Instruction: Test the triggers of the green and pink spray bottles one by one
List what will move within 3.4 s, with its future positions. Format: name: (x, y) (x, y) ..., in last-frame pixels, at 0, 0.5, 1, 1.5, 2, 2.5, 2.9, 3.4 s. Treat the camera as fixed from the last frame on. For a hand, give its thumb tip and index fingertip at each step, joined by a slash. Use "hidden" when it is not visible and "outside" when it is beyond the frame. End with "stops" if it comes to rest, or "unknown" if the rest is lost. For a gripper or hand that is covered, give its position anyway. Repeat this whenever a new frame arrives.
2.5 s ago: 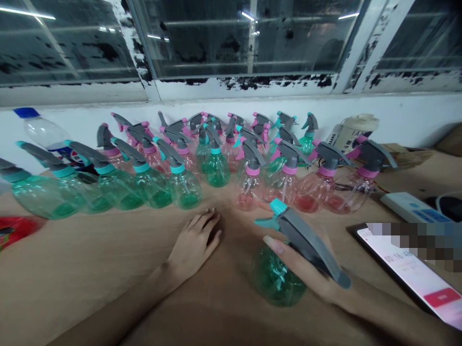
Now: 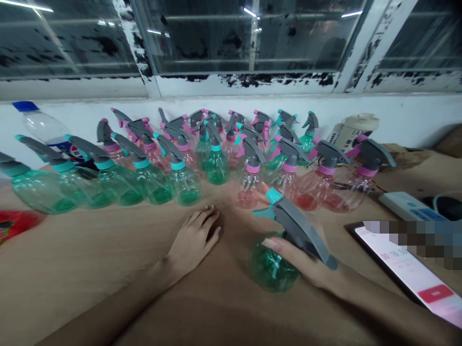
green spray bottle with teal trigger: (280, 245) (281, 245) (281, 245) (260, 255) (222, 236) (212, 193) (214, 180) (214, 176)
pink spray bottle with grey head: (250, 179) (250, 179) (250, 179) (250, 179) (250, 179) (250, 179) (250, 178) (259, 215)
left hand: (218, 227)/(221, 215) (218, 227)/(220, 215) (229, 242)/(231, 223) (257, 286)/(242, 232) (229, 255)/(217, 221) (218, 207)/(201, 185) (220, 192)/(199, 173) (221, 187)/(201, 167)
right hand: (262, 242)/(259, 208) (260, 233)/(265, 227) (262, 235)/(260, 209) (247, 235)/(255, 187) (209, 238)/(227, 184) (258, 189)/(265, 180) (239, 181)/(255, 168) (245, 220)/(265, 201)

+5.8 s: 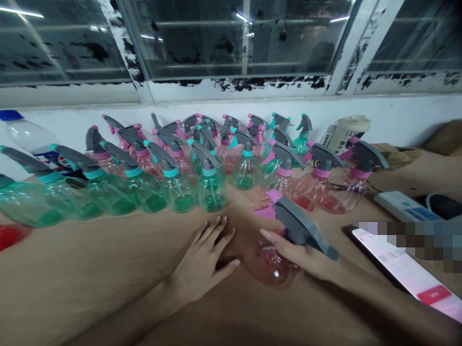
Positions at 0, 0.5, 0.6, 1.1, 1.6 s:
pink spray bottle with grey head: (282, 245) (276, 244) (279, 238) (288, 246) (277, 267)
right hand: (264, 230)/(278, 243) (273, 223)/(274, 226) (274, 217)/(276, 221) (274, 218)/(276, 224) (265, 251)/(256, 227)

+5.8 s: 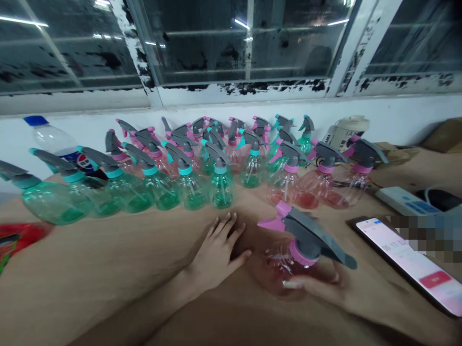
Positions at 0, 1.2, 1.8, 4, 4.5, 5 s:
pink spray bottle with grey head: (286, 179) (286, 179) (286, 179) hidden hidden (316, 233)
left hand: (250, 255)/(244, 227) (249, 254)/(244, 228) (256, 278)/(261, 272) (248, 251)/(250, 249) (253, 261)/(255, 237) (247, 251)/(251, 239)

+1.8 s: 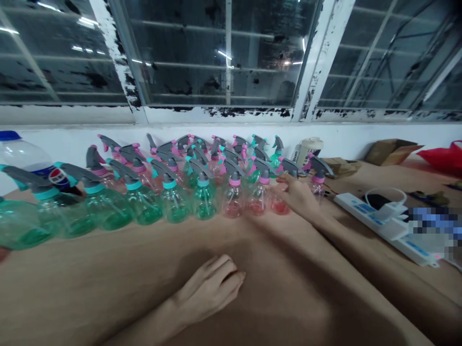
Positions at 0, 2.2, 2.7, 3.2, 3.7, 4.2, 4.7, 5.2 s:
pink spray bottle with grey head: (261, 189) hidden hidden (281, 232) (276, 228) (276, 228) (274, 227) (277, 231)
left hand: (237, 282)/(242, 277) (230, 258)/(232, 257) (235, 268)/(237, 245) (229, 258)/(233, 247) (231, 259)/(230, 250) (231, 258)/(234, 252) (230, 257)/(233, 246) (229, 258)/(233, 244)

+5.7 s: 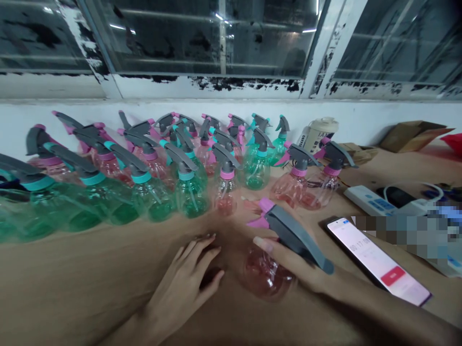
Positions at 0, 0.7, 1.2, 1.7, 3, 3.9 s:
left hand: (218, 269)/(221, 250) (216, 271)/(224, 261) (217, 271)/(224, 264) (217, 271)/(224, 263) (213, 271)/(221, 259) (212, 269)/(221, 255)
right hand: (260, 240)/(256, 211) (259, 239)/(259, 234) (259, 240)/(265, 248) (258, 246)/(252, 217) (256, 252)/(248, 237) (265, 227)/(274, 242)

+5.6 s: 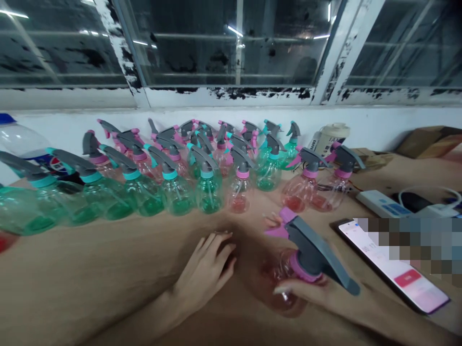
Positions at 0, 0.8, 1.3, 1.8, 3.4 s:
pink spray bottle with grey head: (295, 268) (282, 199) (271, 181) stops
pink spray bottle with grey head: (302, 184) (302, 184) (302, 184) (302, 184) (313, 227)
left hand: (231, 257)/(236, 249) (229, 255)/(235, 249) (230, 253)/(234, 245) (230, 253)/(234, 244) (230, 254)/(237, 240)
right hand: (279, 281)/(272, 236) (281, 201)/(286, 184) (268, 178)/(276, 171) (322, 182)/(323, 180) (292, 211)/(284, 207)

